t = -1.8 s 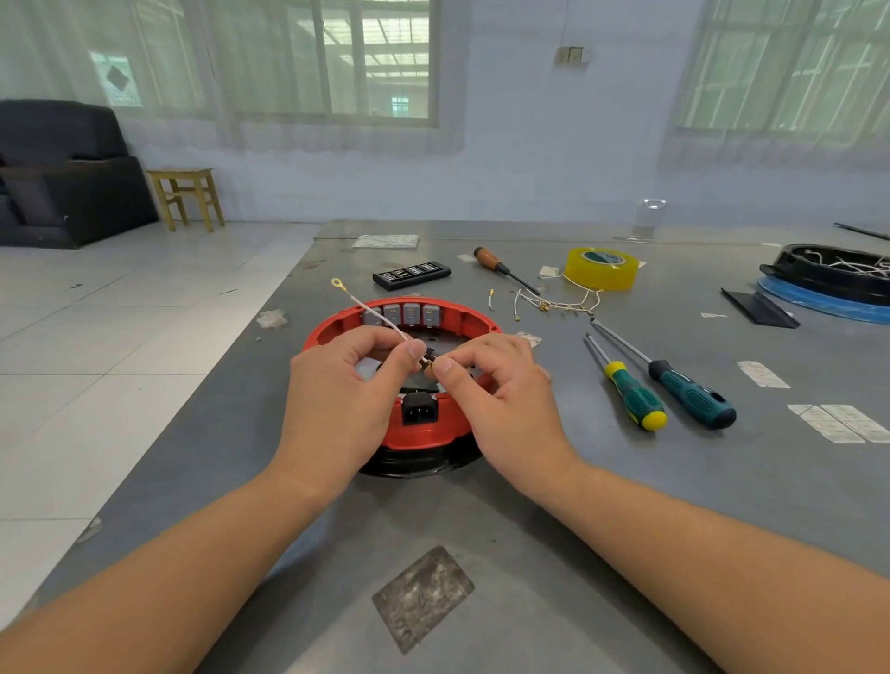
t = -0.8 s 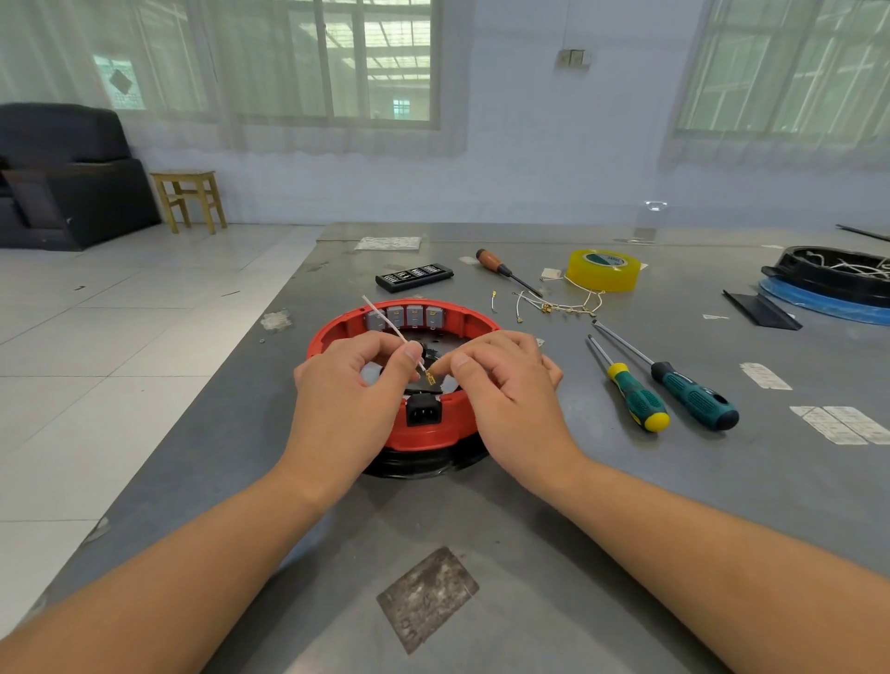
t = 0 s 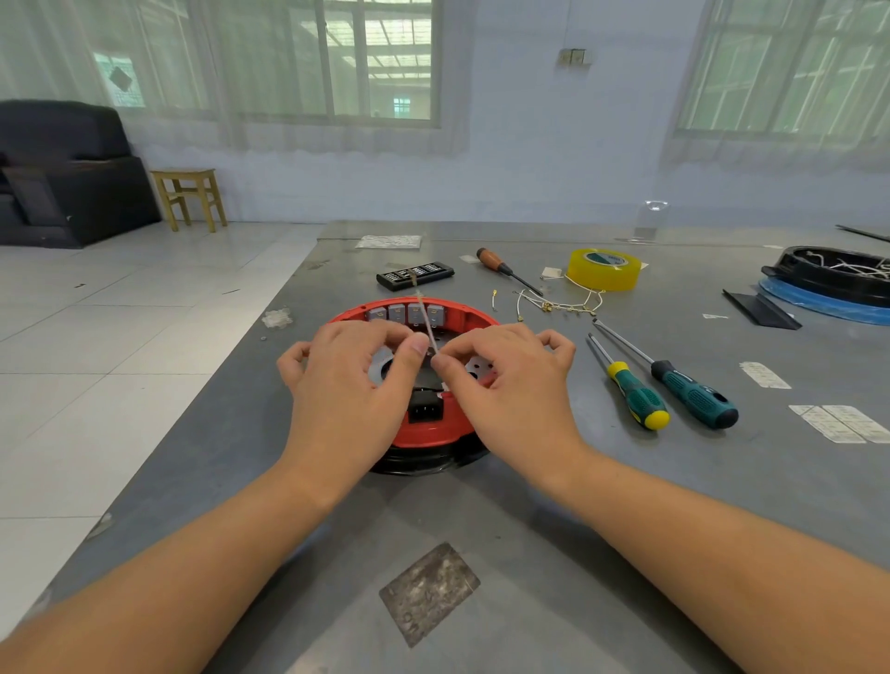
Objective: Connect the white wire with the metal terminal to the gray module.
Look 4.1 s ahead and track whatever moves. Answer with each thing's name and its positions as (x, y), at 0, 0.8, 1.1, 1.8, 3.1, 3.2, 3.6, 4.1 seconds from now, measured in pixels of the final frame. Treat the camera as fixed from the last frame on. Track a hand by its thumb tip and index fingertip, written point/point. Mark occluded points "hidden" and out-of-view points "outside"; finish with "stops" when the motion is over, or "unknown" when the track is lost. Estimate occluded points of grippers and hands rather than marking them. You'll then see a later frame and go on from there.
red and black round appliance housing: (412, 384) (439, 352) (451, 327) (454, 299) (475, 290) stops
white wire with ring terminal: (427, 321) (525, 299) (549, 282) (545, 278) (478, 291) (479, 296) (469, 315) (466, 318)
left hand: (415, 333)/(418, 344) (375, 334)/(359, 334) (410, 339)/(360, 296) (420, 369)/(374, 329) (432, 385)/(378, 319) stops
right hand: (437, 353)/(441, 361) (501, 325)/(499, 326) (514, 311)/(513, 312) (513, 313)/(512, 309) (466, 341)/(468, 341) (465, 345)/(468, 345) (453, 355)/(460, 352) (453, 361)/(461, 361)

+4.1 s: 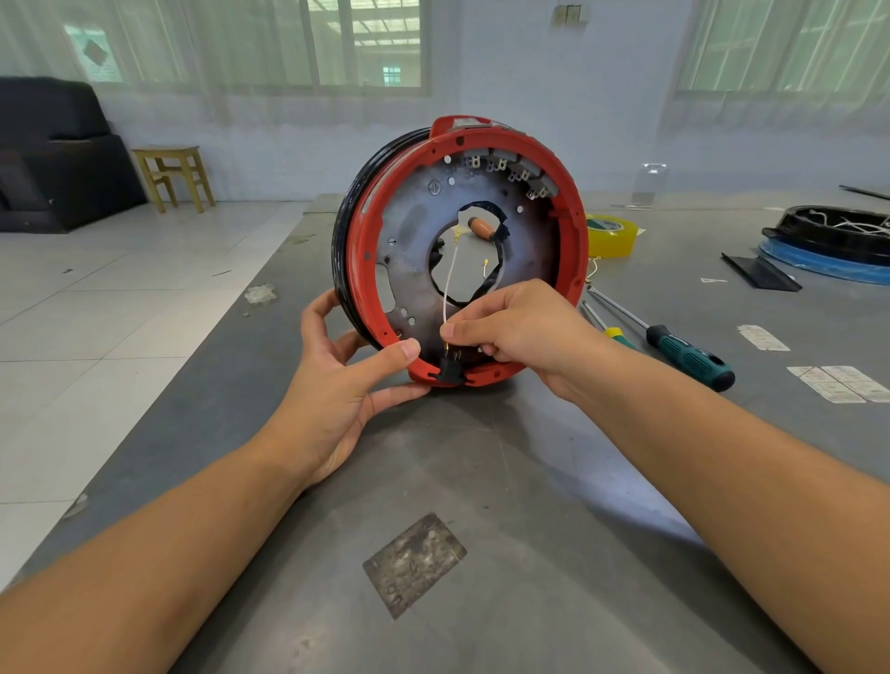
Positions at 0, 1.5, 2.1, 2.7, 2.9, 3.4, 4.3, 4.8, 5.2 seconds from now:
red and black round appliance housing: (462, 253) (454, 253) (451, 252) (427, 253) (414, 255) (375, 252) (367, 241) stops
white wire with ring terminal: (448, 282) (452, 288) (453, 285) (374, 260) stops
short white wire with brass terminal: hidden hidden hidden hidden hidden hidden hidden (473, 302) (481, 382)
left hand: (416, 357)/(359, 289) (411, 356)/(357, 289) (407, 346)/(353, 288) (390, 334)/(342, 293) (377, 328)/(332, 295) (349, 317)/(307, 301) (344, 299)/(298, 283) (346, 301)/(300, 287) (352, 302)/(303, 294)
right hand: (438, 329)/(446, 330) (440, 337)/(445, 346) (436, 330)/(445, 346) (461, 318)/(454, 309) (447, 352)/(459, 334) (485, 324)/(494, 318) (478, 278)/(484, 284) (468, 323)/(468, 324) (500, 413)/(492, 403)

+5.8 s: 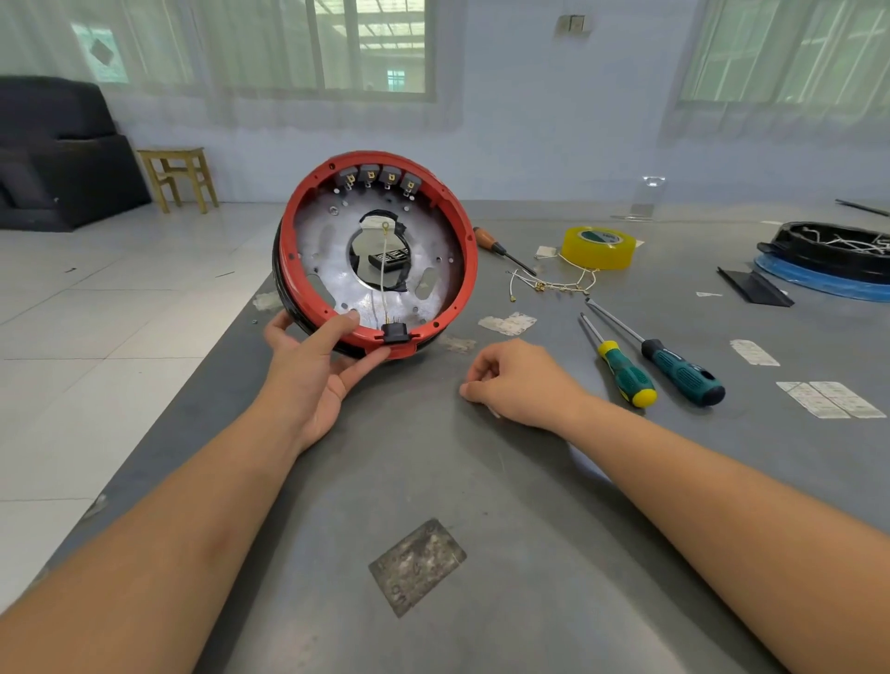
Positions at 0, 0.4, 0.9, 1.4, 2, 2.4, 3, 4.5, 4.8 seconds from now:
red and black round appliance housing: (377, 256) (379, 260) (405, 266) (418, 267) (419, 267) (419, 267) (423, 266) (433, 270) (433, 270)
short white wire with brass terminal: (491, 409) (476, 387) (455, 355) (462, 347) (468, 334) (472, 333) (456, 338) (423, 340) (423, 340)
left hand: (360, 318)/(316, 305) (359, 323)/(316, 310) (383, 333)/(337, 312) (390, 335)/(346, 313) (389, 336)/(344, 311) (390, 338)/(344, 312) (390, 338)/(346, 311) (380, 333)/(365, 298) (381, 332)/(367, 300)
right hand: (464, 388)/(474, 392) (457, 384)/(453, 383) (463, 357)/(450, 341) (470, 342)/(457, 332) (477, 338)/(460, 325) (481, 335)/(465, 329) (465, 335)/(454, 334) (429, 324)/(420, 330) (426, 325)/(418, 330)

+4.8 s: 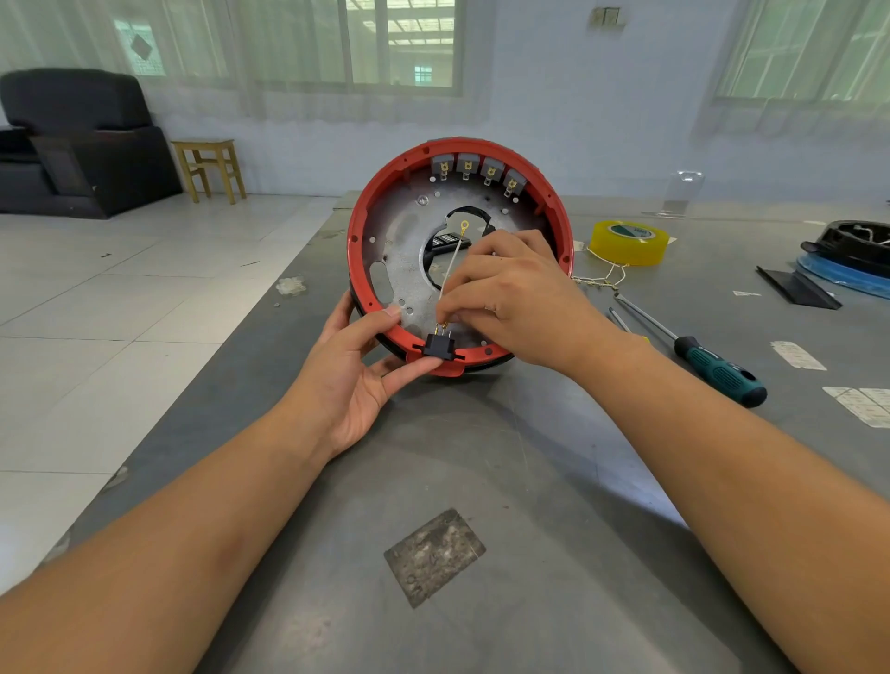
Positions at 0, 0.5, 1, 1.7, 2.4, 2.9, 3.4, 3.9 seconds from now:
short white wire with brass terminal: (446, 325) (446, 327) (444, 327) (449, 315) (451, 300) stops
left hand: (404, 316)/(390, 284) (404, 316)/(389, 288) (405, 315)/(392, 288) (404, 315)/(385, 287) (403, 323)/(368, 289) stops
right hand: (451, 310)/(442, 315) (448, 315)/(439, 320) (452, 312)/(433, 324) (472, 305)/(438, 311) (458, 315)/(459, 326) (451, 317)/(455, 327) (449, 318)/(449, 322) (450, 323)/(450, 331)

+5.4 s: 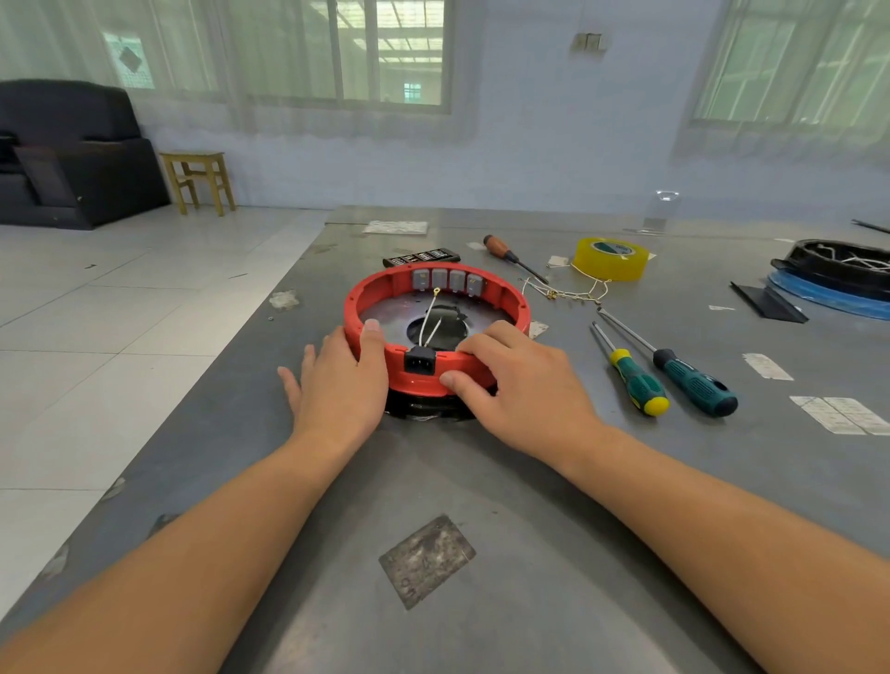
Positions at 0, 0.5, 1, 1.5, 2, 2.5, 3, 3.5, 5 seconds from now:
red and black round appliance housing: (435, 338) (418, 326) stops
green and yellow screwdriver: (634, 377) (634, 377) (619, 342) (713, 330) (708, 345) (705, 350) (683, 361) (705, 381) (708, 381)
teal and black screwdriver: (684, 375) (684, 375) (684, 375) (684, 375) (695, 356) (700, 360) (671, 371) (687, 380) (676, 371)
white wire harness with several brass terminals: (581, 288) (581, 288) (581, 288) (581, 288) (581, 288) (581, 288) (581, 288) (581, 288) (610, 271)
left hand: (365, 322)/(368, 337) (434, 372)/(438, 356) (429, 366)/(431, 347) (435, 366)/(423, 351) (436, 366)/(423, 350) (433, 367)/(422, 353) (434, 367)/(420, 355) (580, 375)/(586, 352) (595, 350)/(586, 335)
right hand: (448, 371)/(458, 353) (469, 376)/(462, 333) (615, 369)/(613, 361) (701, 350)/(685, 322) (675, 350)/(681, 347) (683, 354)/(691, 359) (654, 368)/(663, 372) (641, 337)/(659, 348) (620, 281)/(614, 282)

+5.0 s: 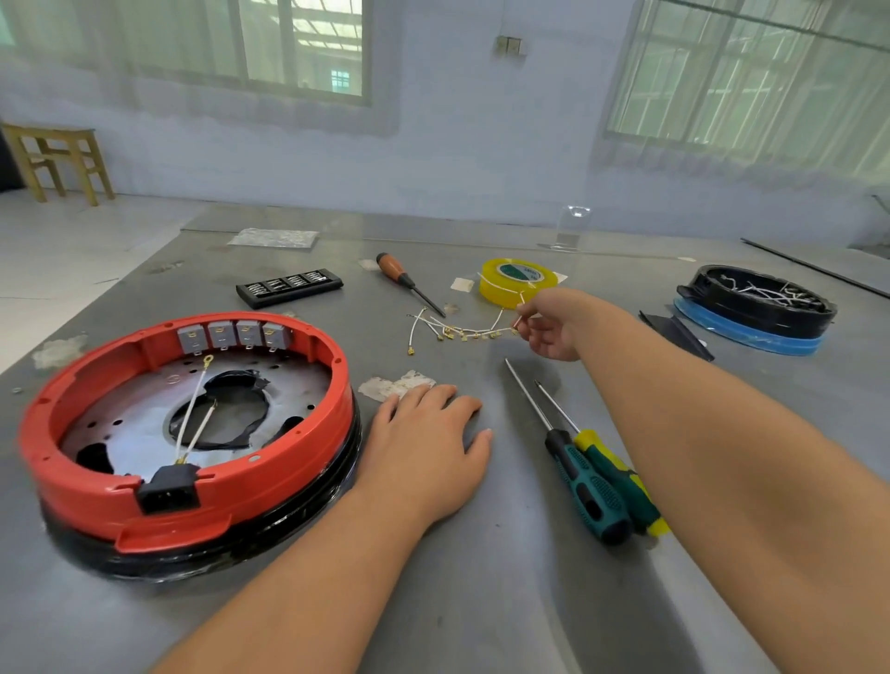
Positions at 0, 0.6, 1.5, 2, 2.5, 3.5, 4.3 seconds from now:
white wire harness with several brass terminals: (512, 308) (561, 382) (361, 351) (334, 351) (323, 357) (267, 270) (226, 257)
left hand: (487, 422)/(479, 395) (367, 298)/(386, 257) (223, 362)/(236, 360) (233, 353)/(235, 377) (190, 336)/(218, 348) (195, 343)/(183, 335) (166, 343)/(155, 316)
right hand: (523, 318)/(516, 321) (497, 350)/(505, 352) (369, 336)/(369, 327) (349, 364)/(348, 353) (337, 370)/(335, 359) (317, 354)/(318, 329) (223, 391)/(218, 385)

